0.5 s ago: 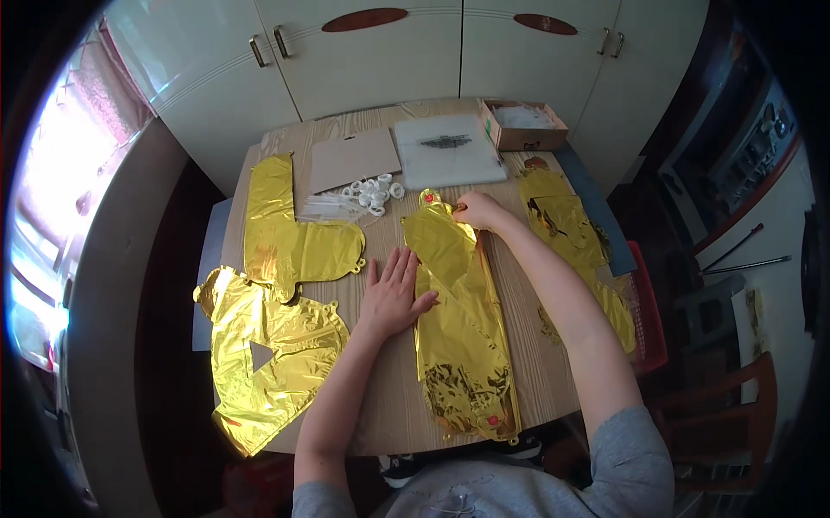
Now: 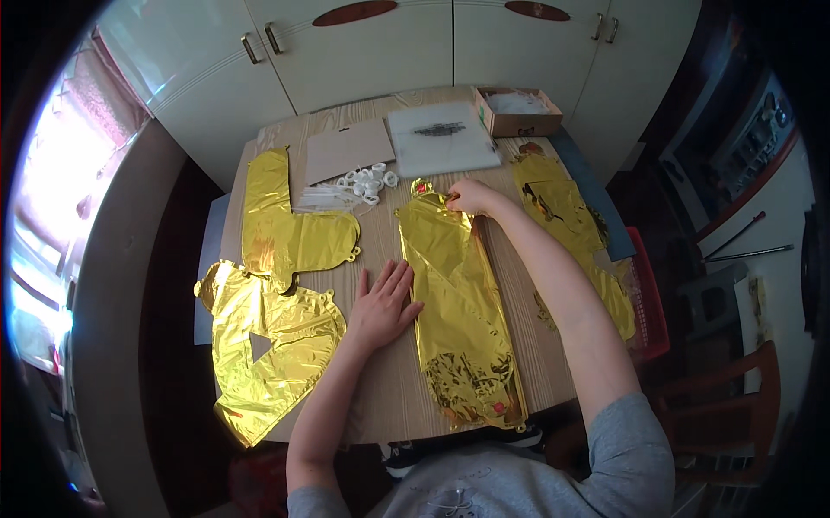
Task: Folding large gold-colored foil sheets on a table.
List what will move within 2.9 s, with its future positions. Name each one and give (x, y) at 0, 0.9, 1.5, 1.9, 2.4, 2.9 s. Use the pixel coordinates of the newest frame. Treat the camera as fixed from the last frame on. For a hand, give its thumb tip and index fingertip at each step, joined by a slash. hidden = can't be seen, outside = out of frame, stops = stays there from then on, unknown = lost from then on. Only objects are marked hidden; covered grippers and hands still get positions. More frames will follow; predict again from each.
right hand: (446, 209)/(450, 203) (516, 425)/(511, 417) stops

